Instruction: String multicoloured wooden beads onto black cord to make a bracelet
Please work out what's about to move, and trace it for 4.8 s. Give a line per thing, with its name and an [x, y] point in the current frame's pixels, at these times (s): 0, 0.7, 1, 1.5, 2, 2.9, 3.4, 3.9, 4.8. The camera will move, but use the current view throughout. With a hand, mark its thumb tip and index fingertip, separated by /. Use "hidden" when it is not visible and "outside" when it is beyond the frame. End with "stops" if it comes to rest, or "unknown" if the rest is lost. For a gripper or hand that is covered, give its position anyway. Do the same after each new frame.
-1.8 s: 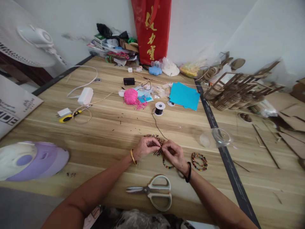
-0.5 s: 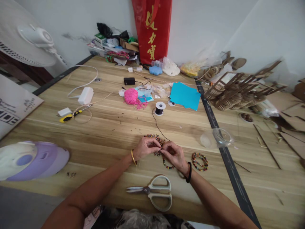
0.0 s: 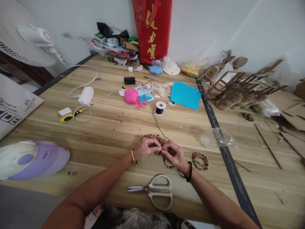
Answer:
left hand: [163, 150]/[161, 150] [162, 149]/[160, 149] [162, 149]/[161, 149] [161, 146]/[159, 148] [160, 146]/[159, 148] [159, 145]/[158, 147] [157, 148]/[156, 149] [138, 147]/[139, 149] [151, 150]/[151, 152]
right hand: [162, 152]/[162, 151] [161, 152]/[161, 151] [164, 150]/[163, 150] [174, 164]/[174, 164] [174, 158]/[174, 160] [163, 156]/[164, 158] [161, 153]/[159, 155] [162, 151]/[161, 154] [161, 150]/[161, 149]

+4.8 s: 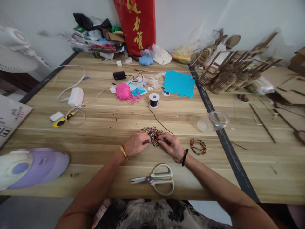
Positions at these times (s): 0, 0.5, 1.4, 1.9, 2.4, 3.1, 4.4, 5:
left hand: [149, 143]/[149, 145] [157, 147]/[156, 148] [158, 140]/[155, 137] stops

